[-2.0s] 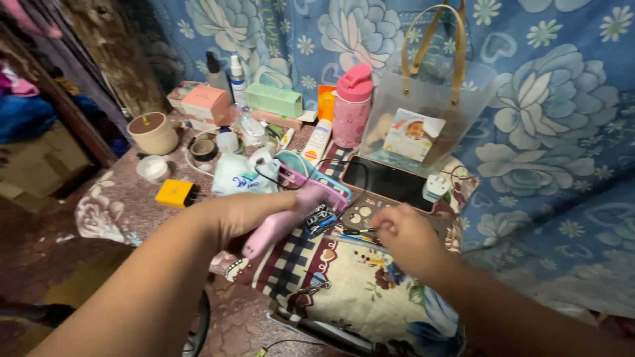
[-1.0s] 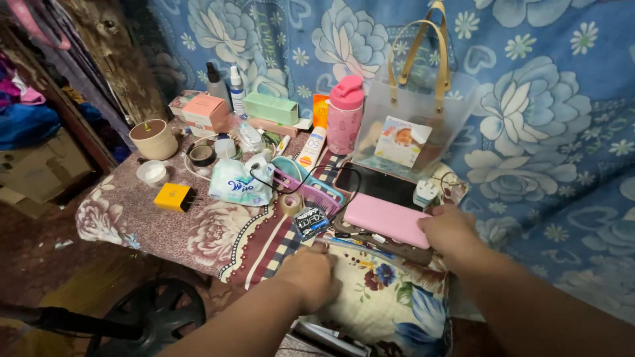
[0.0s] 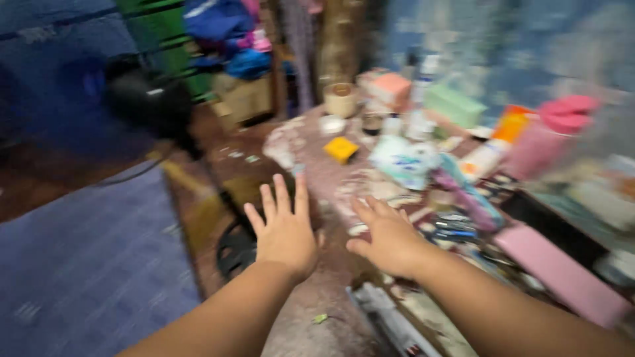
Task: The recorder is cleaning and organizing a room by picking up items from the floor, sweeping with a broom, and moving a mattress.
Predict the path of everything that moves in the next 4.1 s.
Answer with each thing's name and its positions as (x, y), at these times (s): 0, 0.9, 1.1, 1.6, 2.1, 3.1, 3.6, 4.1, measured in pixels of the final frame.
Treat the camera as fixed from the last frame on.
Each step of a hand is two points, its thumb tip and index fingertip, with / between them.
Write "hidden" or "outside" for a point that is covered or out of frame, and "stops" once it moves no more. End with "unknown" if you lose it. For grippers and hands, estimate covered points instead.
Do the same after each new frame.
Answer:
left hand: (326, 239)/(305, 175) outside outside outside outside outside outside outside
right hand: (356, 242)/(360, 200) outside outside outside outside outside outside outside

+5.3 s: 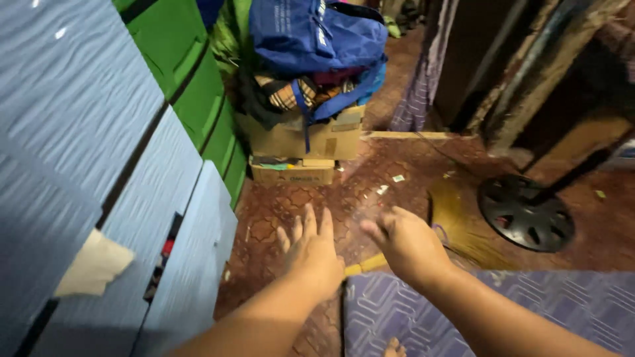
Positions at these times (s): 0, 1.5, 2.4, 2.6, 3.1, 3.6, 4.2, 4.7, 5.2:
yellow grass broom: (437, 238) (406, 186) (350, 169) (307, 172) (320, 197) (285, 211) (319, 177) (367, 186) (325, 189)
green and white wrapper: (360, 261) (360, 261) (360, 261) (360, 261) (360, 261) (360, 261) (365, 199) (370, 150) (352, 128)
left hand: (341, 265)/(323, 211) (330, 222)/(328, 223) (314, 155)/(295, 148) (274, 142)/(243, 136) (270, 153)/(244, 149) (265, 152)/(238, 148) (270, 156)/(244, 150) (294, 144)/(273, 136) (302, 151)/(283, 128)
right hand: (372, 226)/(383, 229) (350, 209)/(353, 213) (338, 180)/(337, 187) (309, 178)/(306, 188) (333, 195)/(328, 201) (313, 191)/(304, 201) (331, 177)/(330, 184) (386, 174)/(383, 179) (326, 169)/(324, 175)

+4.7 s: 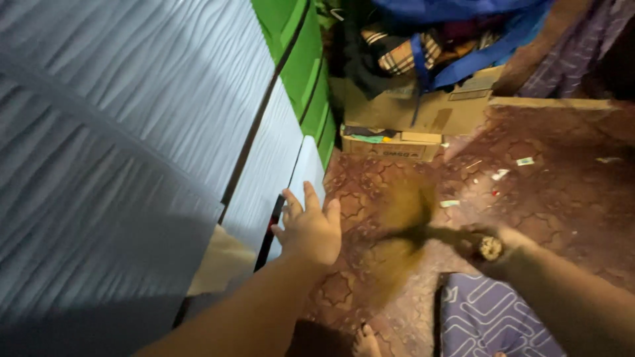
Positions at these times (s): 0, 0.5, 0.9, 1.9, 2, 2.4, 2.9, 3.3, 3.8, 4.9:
yellow grass broom: (427, 233) (376, 253) (431, 248) (419, 333) (422, 331) (464, 183) (478, 262) (494, 177) (481, 221) (470, 111)
left hand: (338, 203)/(306, 183) (350, 211)/(320, 171) (385, 226)/(375, 182) (429, 224)/(442, 183) (432, 224)/(447, 185) (430, 220)/(453, 186) (462, 205)/(477, 166) (463, 186)/(477, 150) (467, 178)/(477, 143) (442, 152)/(432, 119)
right hand: (464, 232)/(459, 236) (381, 232)/(377, 239) (442, 228)/(436, 233) (455, 299)/(456, 306) (456, 300)/(453, 299) (488, 234)/(468, 235) (506, 255)/(492, 258) (522, 214)/(503, 225) (493, 214)/(489, 220) (504, 131)/(485, 137)

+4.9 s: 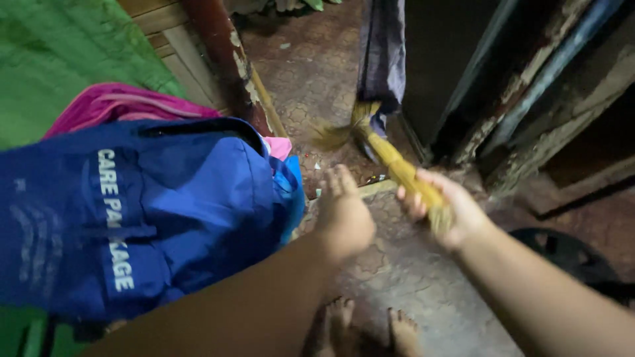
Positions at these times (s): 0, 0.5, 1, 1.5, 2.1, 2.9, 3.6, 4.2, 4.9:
yellow grass broom: (382, 149) (379, 221) (362, 230) (367, 138) (400, 212) (419, 197) (411, 202) (483, 246) (400, 203)
left hand: (359, 209)/(339, 166) (351, 218)/(324, 169) (346, 209)/(321, 156) (343, 210)/(329, 153) (368, 183)/(373, 122) (365, 197)/(373, 139) (349, 220)/(360, 165) (411, 234)/(447, 188) (411, 272)/(457, 243)
right hand: (427, 172)/(407, 181) (382, 224)/(383, 232) (391, 215)/(386, 234) (398, 187)/(398, 187) (416, 237)/(421, 241) (450, 240)/(449, 236) (443, 252)/(442, 252) (451, 326)/(455, 320) (426, 330)/(420, 317)

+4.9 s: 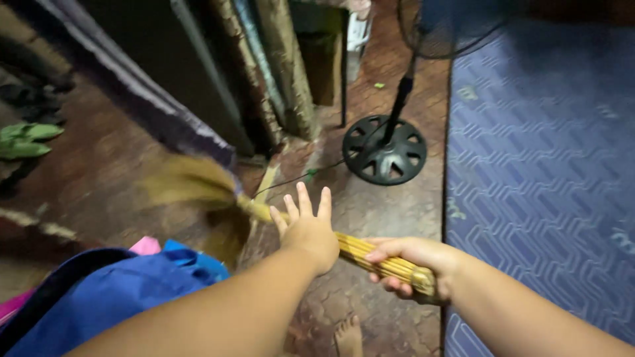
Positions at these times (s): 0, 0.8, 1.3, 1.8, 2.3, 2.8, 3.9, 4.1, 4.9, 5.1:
yellow grass broom: (268, 213) (254, 267) (429, 202) (446, 189) (415, 230) (401, 217) (266, 210) (277, 225) (285, 220) (285, 220)
left hand: (328, 237)/(324, 188) (324, 240)/(326, 187) (340, 244)/(338, 188) (347, 244)/(347, 190) (348, 251)/(350, 197) (362, 244)/(359, 190) (348, 198)/(349, 195) (350, 198)/(350, 180) stops
right hand: (373, 256)/(363, 252) (355, 284)/(359, 298) (446, 224)/(449, 230) (480, 251)/(488, 227) (507, 318)/(494, 267) (449, 256)/(446, 236) (377, 179)/(379, 173) (365, 183)/(363, 176) (355, 181)/(349, 180) (352, 177)/(350, 176)

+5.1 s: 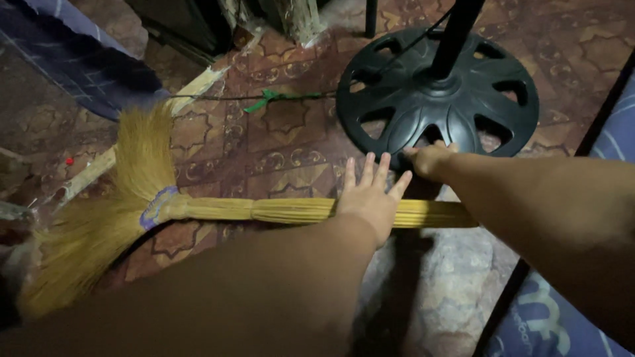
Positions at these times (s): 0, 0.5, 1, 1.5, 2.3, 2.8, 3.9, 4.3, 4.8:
yellow grass broom: (218, 209) (218, 182) (61, 203) hidden hidden outside hidden hidden hidden
small red scrap: (399, 141) (329, 101) outside hidden hidden hidden hidden hidden hidden
left hand: (380, 209)/(407, 170) (391, 223)/(410, 192) (454, 280)/(443, 240) unknown
right hand: (407, 159)/(404, 155) (455, 112)/(447, 129) outside/(500, 320) unknown

